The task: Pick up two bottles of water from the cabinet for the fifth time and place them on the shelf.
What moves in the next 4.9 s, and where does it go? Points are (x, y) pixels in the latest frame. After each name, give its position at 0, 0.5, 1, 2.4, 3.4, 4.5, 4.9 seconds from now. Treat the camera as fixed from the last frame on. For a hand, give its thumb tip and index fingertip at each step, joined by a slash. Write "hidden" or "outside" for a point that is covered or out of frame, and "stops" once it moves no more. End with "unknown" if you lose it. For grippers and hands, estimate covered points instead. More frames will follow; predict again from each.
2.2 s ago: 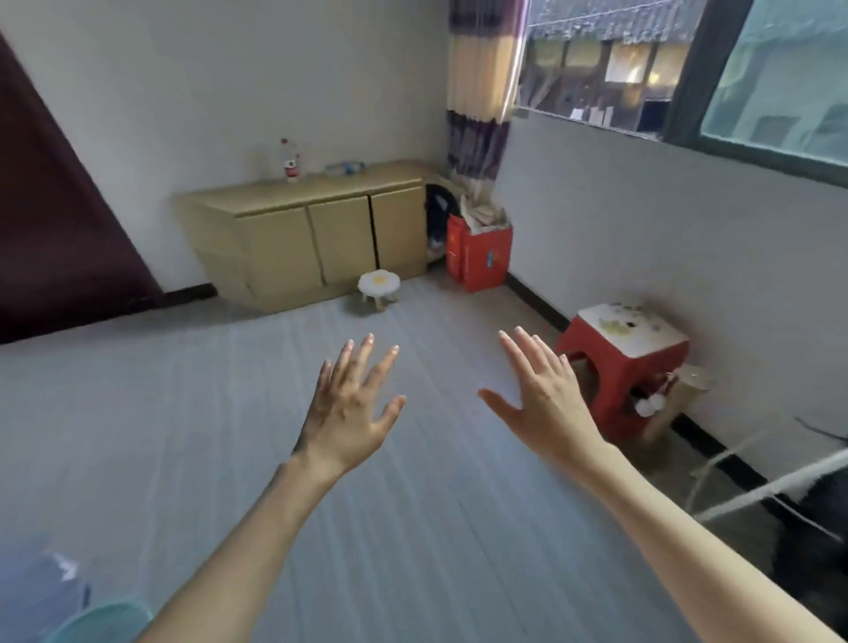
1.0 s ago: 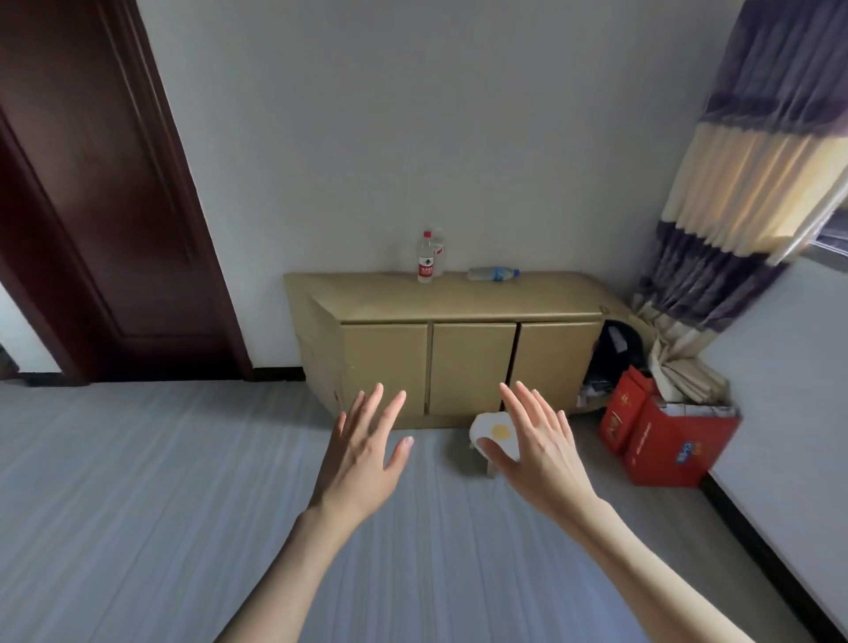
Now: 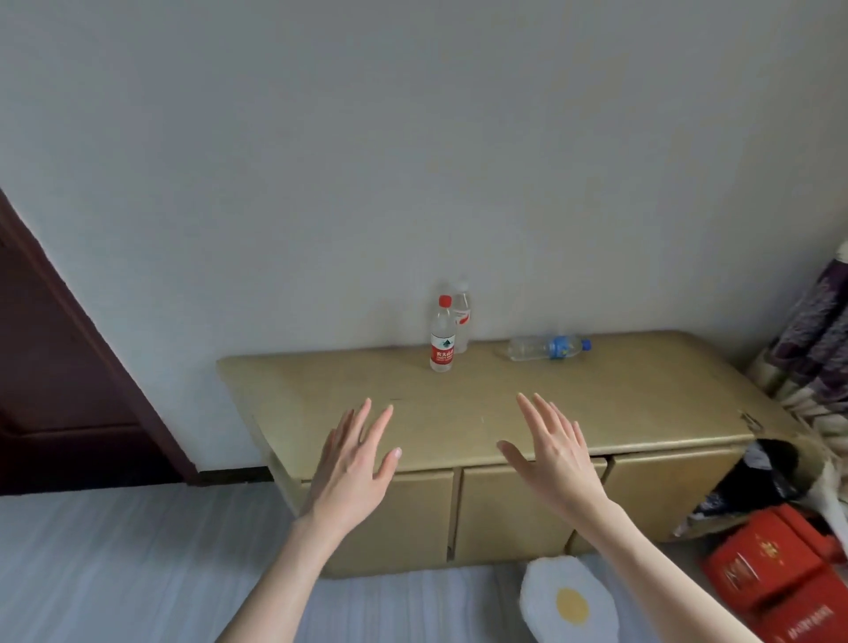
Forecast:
red-capped water bottle: (443, 335) (443, 335) (443, 335) (517, 390) hidden hidden hidden
white-capped water bottle: (461, 320) (461, 320) (461, 320) (601, 457) hidden hidden hidden
left hand: (397, 450)/(387, 402) (445, 351)/(436, 339) (453, 308)/(441, 288) (529, 345)/(541, 337) unknown
right hand: (499, 440)/(522, 390) (510, 357)/(525, 333) (490, 307)/(497, 293) (602, 414)/(617, 411) unknown

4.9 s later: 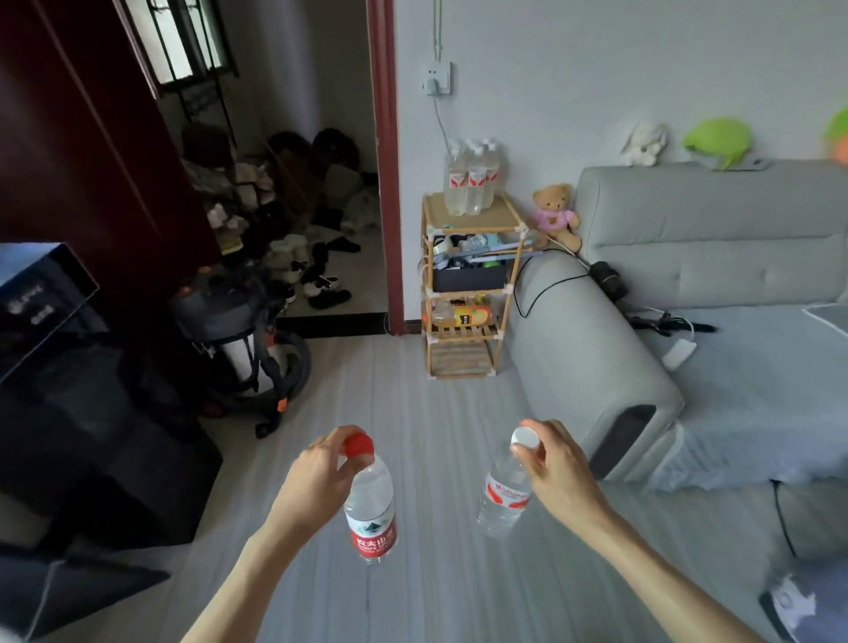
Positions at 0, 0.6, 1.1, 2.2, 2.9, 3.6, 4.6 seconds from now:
red-capped water bottle: (368, 501) (445, 284) (466, 206) (467, 163) stops
white-capped water bottle: (509, 484) (525, 279) (524, 206) (502, 162) stops
left hand: (367, 452)/(368, 435) (442, 263)/(440, 257) (460, 189)/(458, 184) (463, 156)/(464, 150) (463, 156)/(459, 150) stops
right hand: (518, 446)/(519, 428) (530, 260)/(530, 254) (527, 187)/(527, 182) (503, 153)/(499, 146) (498, 151)/(500, 149) (503, 155)/(501, 150) (497, 154)/(492, 145)

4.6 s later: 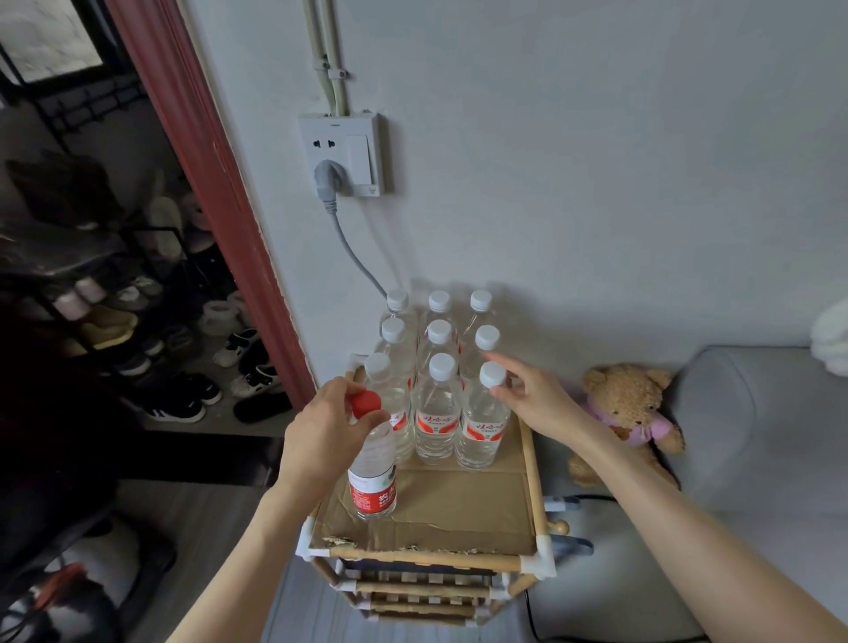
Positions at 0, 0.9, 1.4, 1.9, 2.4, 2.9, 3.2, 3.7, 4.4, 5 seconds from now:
red-capped water bottle: (372, 464) (372, 461) (370, 463) (369, 457) (365, 453) (361, 455) (360, 450) (358, 449) (376, 451) (377, 449)
left hand: (387, 408)/(363, 392) (367, 415)/(383, 382) (380, 417)/(390, 393) (370, 409)/(378, 389) (376, 405)/(372, 380) (384, 408)/(361, 387) (373, 447)/(346, 398) (382, 484)/(342, 455) (402, 479)/(366, 468) (401, 481)/(368, 468)
right hand: (488, 387)/(481, 348) (480, 411)/(490, 370) (481, 411)/(492, 370) (469, 416)/(495, 379) (462, 436)/(490, 401) (466, 448)/(486, 406) (463, 449)/(482, 421) (465, 454)/(487, 433) (464, 456)/(487, 430) (462, 456)/(487, 426)

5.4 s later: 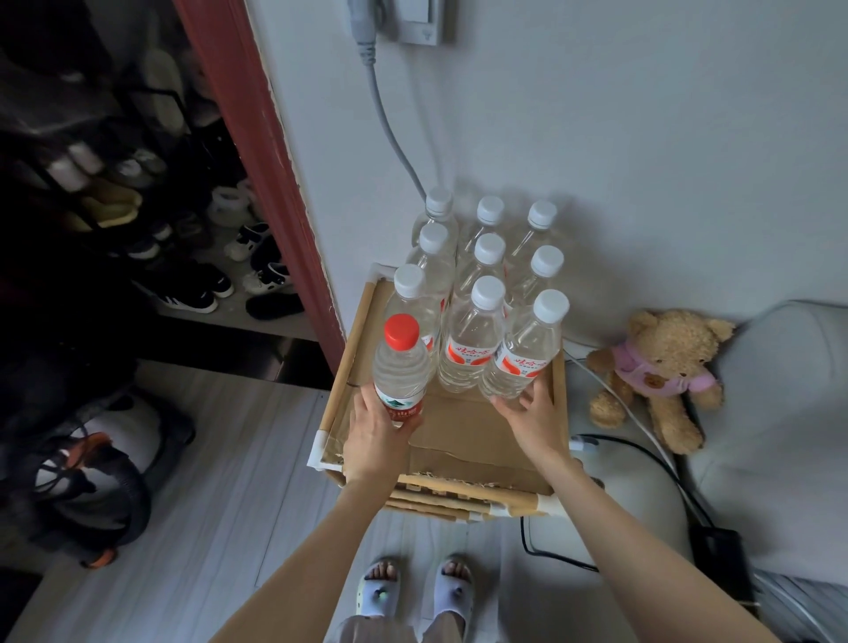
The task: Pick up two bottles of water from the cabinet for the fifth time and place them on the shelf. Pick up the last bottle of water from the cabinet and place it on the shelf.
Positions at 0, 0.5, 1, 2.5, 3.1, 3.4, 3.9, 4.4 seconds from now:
left hand: (423, 417)/(383, 396) (400, 477)/(356, 425) outside unknown
right hand: (488, 391)/(524, 362) (457, 465)/(472, 409) outside unknown

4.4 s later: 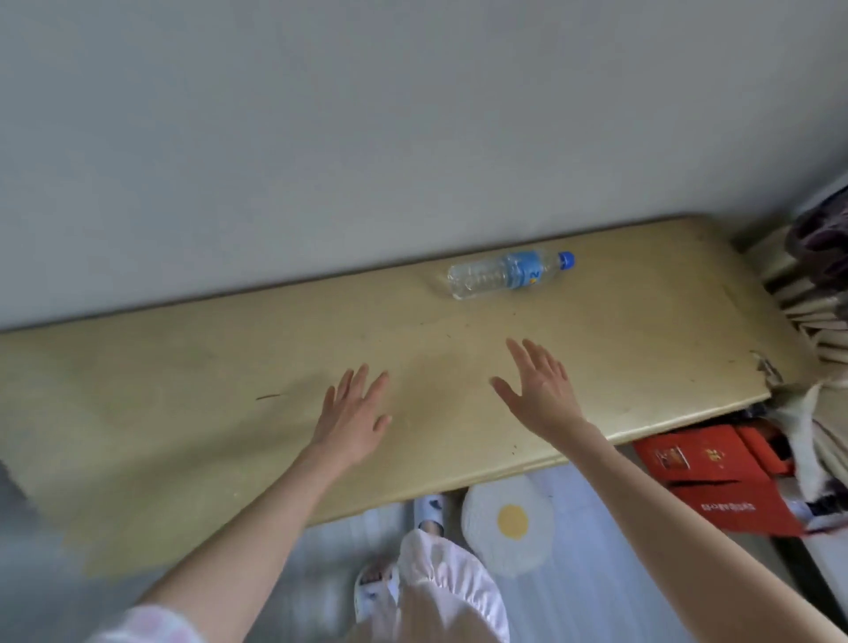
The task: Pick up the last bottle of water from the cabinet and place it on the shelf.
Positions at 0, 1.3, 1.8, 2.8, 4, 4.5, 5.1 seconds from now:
blue-capped water bottle: (509, 273) (518, 284) (691, 601) hidden hidden hidden hidden
left hand: (387, 409)/(384, 364) (381, 372)/(378, 332) (489, 457)/(511, 402) unknown
right hand: (493, 376)/(512, 336) (499, 282)/(524, 284) (651, 599)/(729, 589) unknown

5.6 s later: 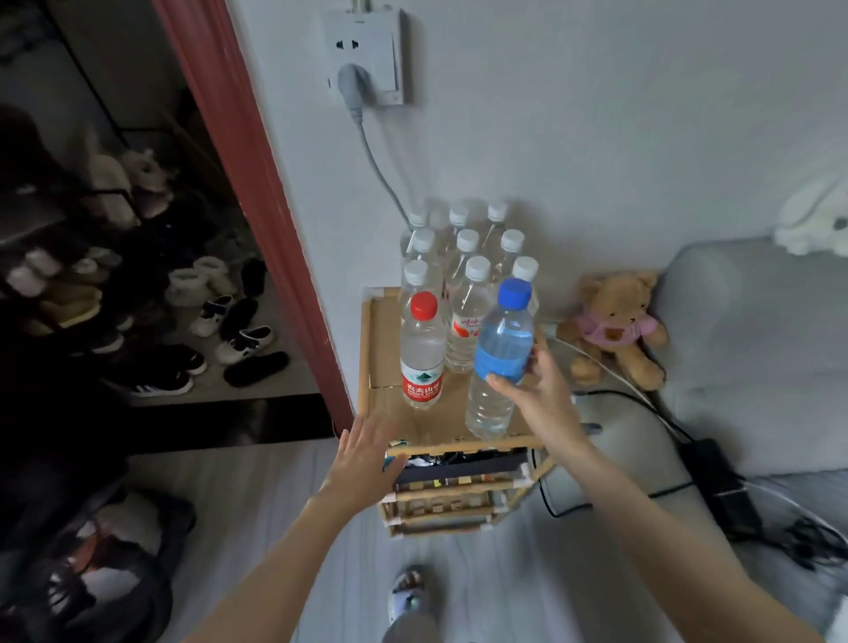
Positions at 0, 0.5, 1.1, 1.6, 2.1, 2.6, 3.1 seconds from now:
blue-capped water bottle: (501, 359) (480, 351) (478, 348) stops
left hand: (403, 452)/(395, 408) (409, 424)/(395, 444) (410, 433)/(401, 399) (409, 433)/(399, 399) (420, 400)/(403, 377) (427, 387)/(409, 377) (433, 382)/(409, 376)
right hand: (483, 374)/(508, 343) (468, 373)/(487, 342) (462, 377)/(479, 343) (461, 389)/(477, 350) (458, 386)/(471, 353) (459, 382)/(478, 351) (455, 384)/(481, 345)

